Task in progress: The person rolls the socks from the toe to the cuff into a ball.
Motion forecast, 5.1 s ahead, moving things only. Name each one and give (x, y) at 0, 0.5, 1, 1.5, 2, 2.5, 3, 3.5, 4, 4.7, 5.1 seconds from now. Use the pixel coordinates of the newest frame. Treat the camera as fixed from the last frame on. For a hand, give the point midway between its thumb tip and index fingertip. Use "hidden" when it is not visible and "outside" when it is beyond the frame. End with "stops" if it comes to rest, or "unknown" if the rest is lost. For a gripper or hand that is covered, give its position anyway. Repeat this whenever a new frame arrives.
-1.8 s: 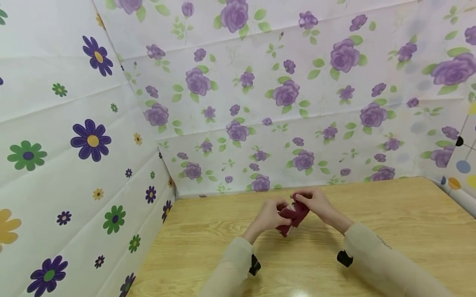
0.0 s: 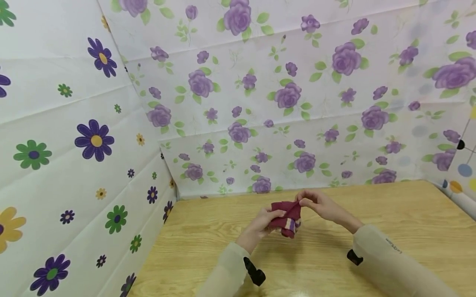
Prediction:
maroon socks with purple and cream stripes: (286, 217) (277, 201) (275, 195) (280, 192) (285, 195) (284, 195) (282, 189) (285, 193) (282, 193) (281, 198) (279, 200)
left hand: (283, 210) (270, 192) (269, 188) (272, 188) (274, 186) (279, 191) (277, 186) (281, 194) (278, 194) (279, 197) (276, 200)
right hand: (295, 201) (285, 202) (274, 212) (284, 194) (288, 192) (290, 190) (287, 189) (288, 188) (284, 202) (282, 207) (280, 208)

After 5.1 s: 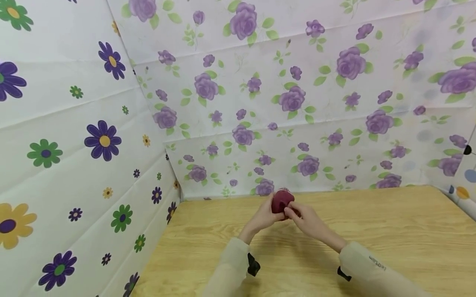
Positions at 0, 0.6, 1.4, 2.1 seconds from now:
maroon socks with purple and cream stripes: (282, 202) (286, 213) (292, 216) hidden
left hand: (279, 202) (285, 212) (289, 209) unknown
right hand: (283, 211) (288, 202) (291, 210) unknown

